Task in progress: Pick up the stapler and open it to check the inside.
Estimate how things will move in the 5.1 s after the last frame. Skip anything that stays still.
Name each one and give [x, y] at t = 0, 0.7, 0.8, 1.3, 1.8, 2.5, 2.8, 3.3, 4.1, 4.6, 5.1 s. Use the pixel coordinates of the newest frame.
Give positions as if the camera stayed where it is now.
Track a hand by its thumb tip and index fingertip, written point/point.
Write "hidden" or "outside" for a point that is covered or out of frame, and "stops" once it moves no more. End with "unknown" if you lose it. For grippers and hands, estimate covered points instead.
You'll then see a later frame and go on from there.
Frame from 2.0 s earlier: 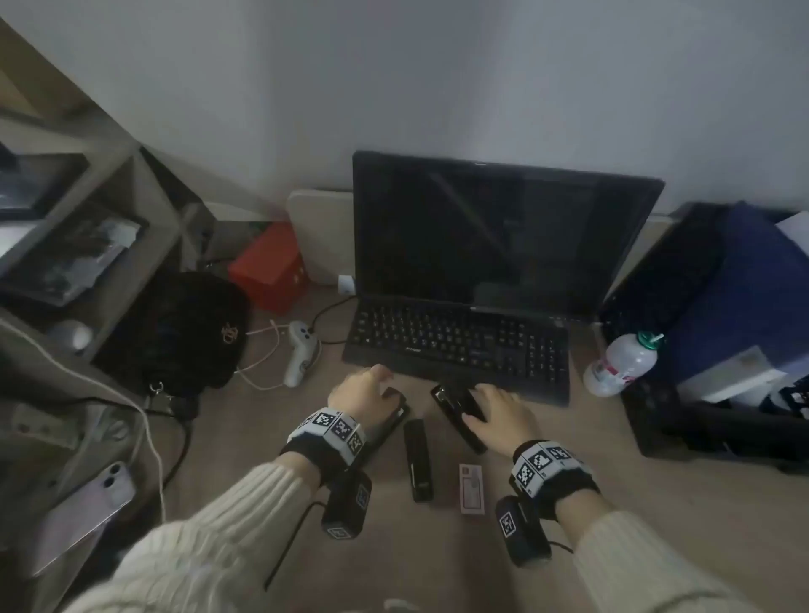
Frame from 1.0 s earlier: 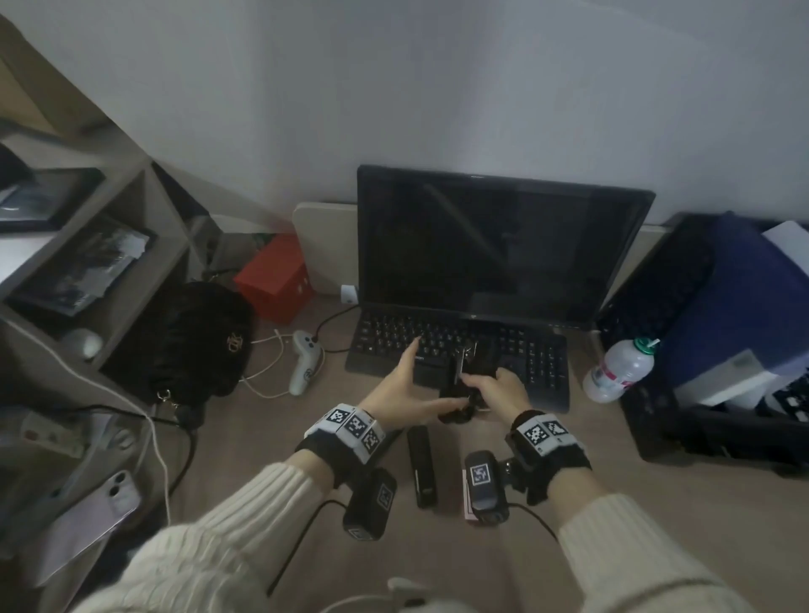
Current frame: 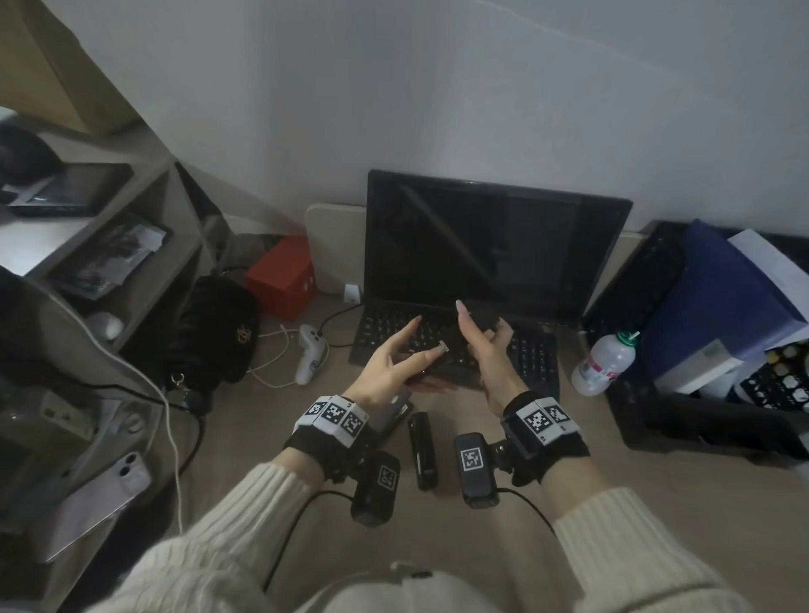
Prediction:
black stapler: [451, 358] [446, 348] [446, 347] [444, 353] [449, 348] [448, 343] [449, 342] [449, 338] stops
left hand: [440, 353]/[419, 316] [436, 342]/[425, 307] [430, 341]/[422, 305] [420, 361]/[431, 318] [424, 358]/[436, 318] [416, 354]/[430, 313] [414, 352]/[441, 324] [412, 351]/[445, 333] [412, 344]/[442, 328] [411, 346]/[437, 327] [417, 352]/[439, 319]
right hand: [455, 311]/[474, 313] [464, 300]/[451, 312] [465, 300]/[452, 309] [459, 306]/[451, 310] [467, 303]/[455, 307] [464, 295]/[454, 304] stops

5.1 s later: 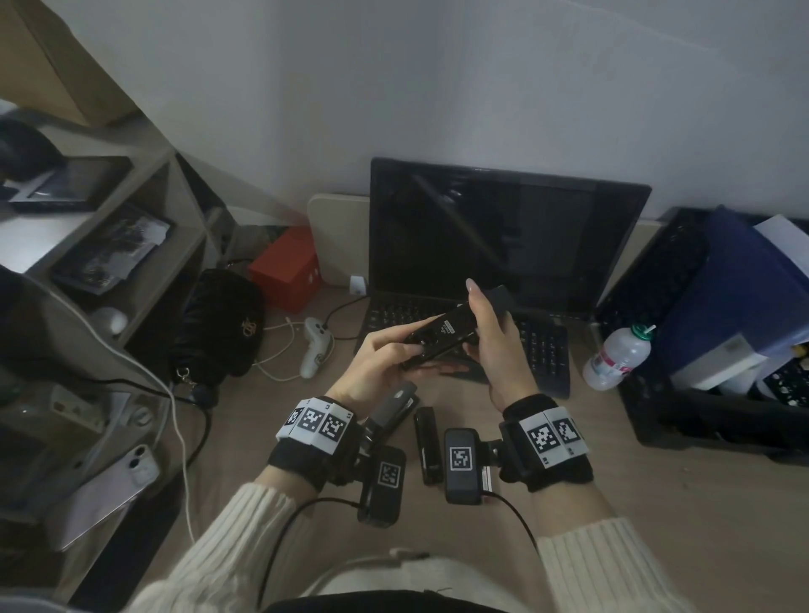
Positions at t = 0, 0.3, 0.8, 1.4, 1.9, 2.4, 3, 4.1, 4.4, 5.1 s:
left hand: [418, 350]/[442, 315] [414, 348]/[443, 323] [414, 347]/[441, 322] [412, 345]/[445, 320] [415, 346]/[445, 321] [415, 346]/[443, 320] [416, 342]/[442, 320] [419, 346]/[446, 317] [424, 352]/[445, 312] [420, 316]/[443, 325]
right hand: [466, 285]/[462, 297] [465, 283]/[457, 296] [467, 283]/[460, 297] [467, 283]/[457, 299] [470, 282]/[458, 298] [468, 283]/[459, 301] [472, 283]/[458, 301] [474, 285]/[467, 300] [471, 285]/[462, 300] [490, 287]/[453, 299]

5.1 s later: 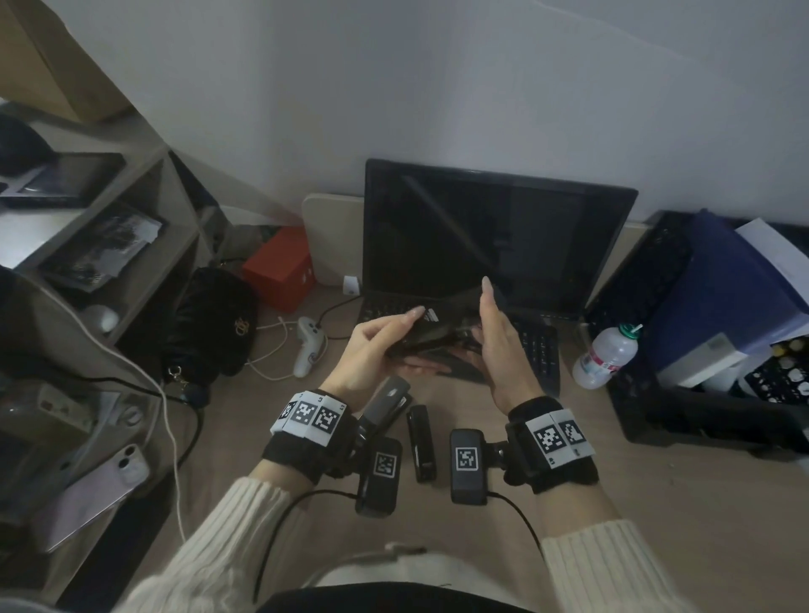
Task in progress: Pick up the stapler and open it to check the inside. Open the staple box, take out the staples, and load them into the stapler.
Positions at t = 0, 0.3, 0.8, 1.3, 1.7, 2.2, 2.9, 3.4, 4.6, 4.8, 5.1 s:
black stapler: [445, 327] [427, 317] [425, 311] [447, 345] [454, 374] [448, 447] [462, 484] [465, 495] [467, 484] stops
red and white staple box: [476, 477] [476, 477] [476, 477] [476, 477] [476, 477] [476, 477] [476, 477] [476, 477] [476, 407] [475, 408] [476, 389]
left hand: [415, 313]/[437, 322] [381, 294]/[419, 304] [370, 291]/[390, 284] [447, 362]/[449, 337] [435, 381]/[400, 325] [400, 419]/[398, 432] [400, 472]/[400, 492] [411, 477]/[405, 495] [395, 439]/[404, 448] [393, 433]/[400, 443] [416, 408]/[413, 422]
right hand: [483, 284]/[447, 297] [465, 315]/[457, 314] [512, 301]/[503, 304] [440, 312]/[431, 342] [439, 369]/[441, 363] [450, 467]/[444, 449] [479, 501]/[463, 480] [482, 516]/[466, 490] [460, 471]/[472, 455] [465, 470]/[474, 460] [456, 440]/[462, 430]

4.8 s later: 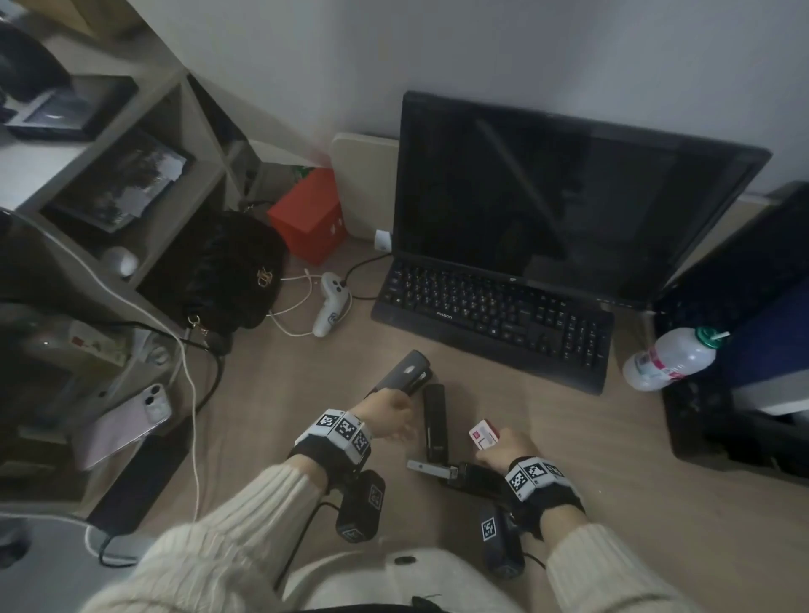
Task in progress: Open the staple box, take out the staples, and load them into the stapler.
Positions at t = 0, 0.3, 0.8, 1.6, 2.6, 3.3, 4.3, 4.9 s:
red and white staple box: [484, 436] [486, 410] [473, 396] [477, 388] [476, 400] [430, 345] [441, 388] [429, 407]
left hand: [404, 412]/[412, 422] [431, 392]/[426, 406] [457, 381]/[452, 404] [466, 404]/[466, 411] [470, 398]/[485, 426] [451, 364]/[453, 364] [447, 382]/[444, 385] [450, 403]/[445, 417]
right hand: [478, 458]/[490, 448] [471, 430]/[481, 418] [450, 418]/[467, 384] [498, 386]/[500, 392] [499, 372]/[488, 379] [459, 367]/[460, 369] [468, 378]/[451, 386] [476, 387]/[455, 395]

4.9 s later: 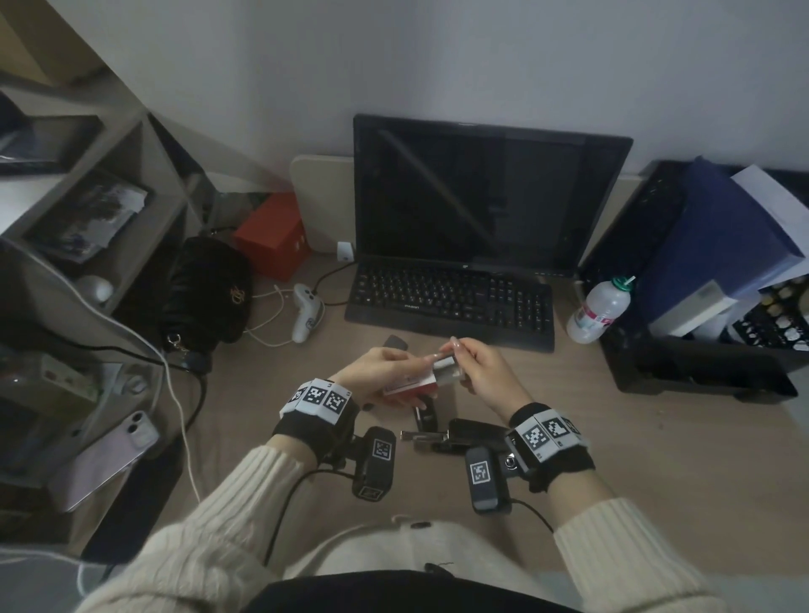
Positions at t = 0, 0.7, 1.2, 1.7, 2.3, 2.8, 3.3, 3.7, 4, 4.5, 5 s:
red and white staple box: [415, 378] [415, 379] [414, 384] [412, 380] [403, 386] [388, 389] [388, 394] [384, 395] [383, 393] [379, 392] [384, 388]
small strip of staples: hidden hidden hidden [455, 358] [445, 383] [425, 428] [431, 434] stops
left hand: [436, 355]/[432, 373] [429, 353]/[425, 368] [430, 361]/[429, 373] [421, 355]/[422, 365] [406, 366]/[402, 379] [393, 368]/[388, 386] [393, 374]/[390, 391] [388, 375]/[384, 394] [386, 373]/[382, 392] [381, 371]/[380, 390] [385, 367]/[384, 384]
right hand: [454, 341]/[438, 354] [435, 351]/[453, 378] [441, 359]/[453, 383] [448, 355]/[455, 359] [436, 381]/[445, 382] [424, 425]/[421, 420] [439, 437]/[430, 427] [435, 432]/[428, 425] [425, 431]/[427, 425] [418, 433]/[429, 425] [428, 438]/[427, 433]

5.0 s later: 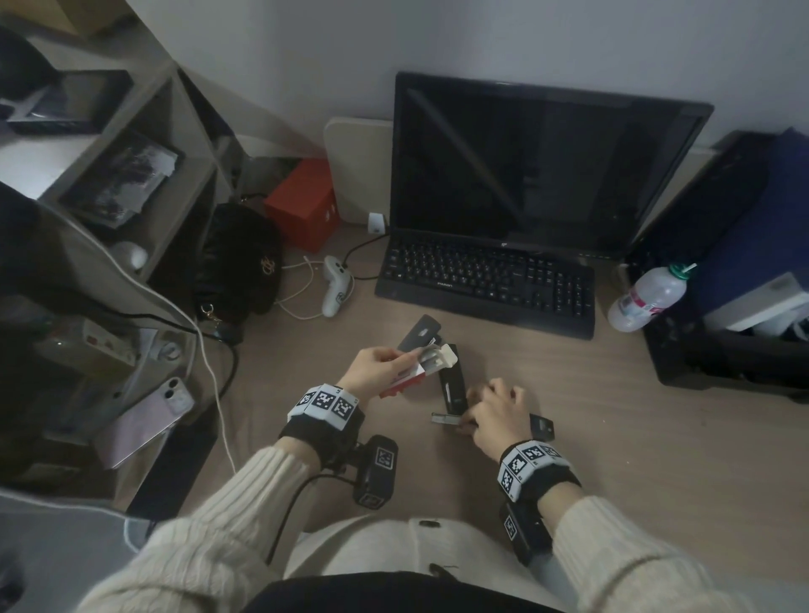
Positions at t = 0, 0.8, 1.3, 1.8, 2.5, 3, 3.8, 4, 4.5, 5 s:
red and white staple box: [418, 370] [428, 369] [433, 372] [433, 372] [434, 380] [435, 377] [432, 375] [428, 373] [425, 369] [411, 379]
left hand: [420, 350]/[418, 366] [432, 348]/[428, 364] [440, 354]/[436, 365] [443, 352]/[436, 365] [449, 361]/[440, 374] [442, 358]/[434, 372] [439, 356]/[431, 369] [436, 352]/[428, 366] [429, 350]/[423, 364] [416, 361]/[410, 378]
right hand: [459, 422]/[457, 417] [455, 427]/[444, 410] [459, 358]/[453, 353] [465, 362]/[456, 356] [460, 365]/[465, 368] [473, 364]/[467, 364] [465, 372]/[465, 367] [464, 371]/[465, 374] [456, 388]/[459, 374] [453, 399]/[453, 392]

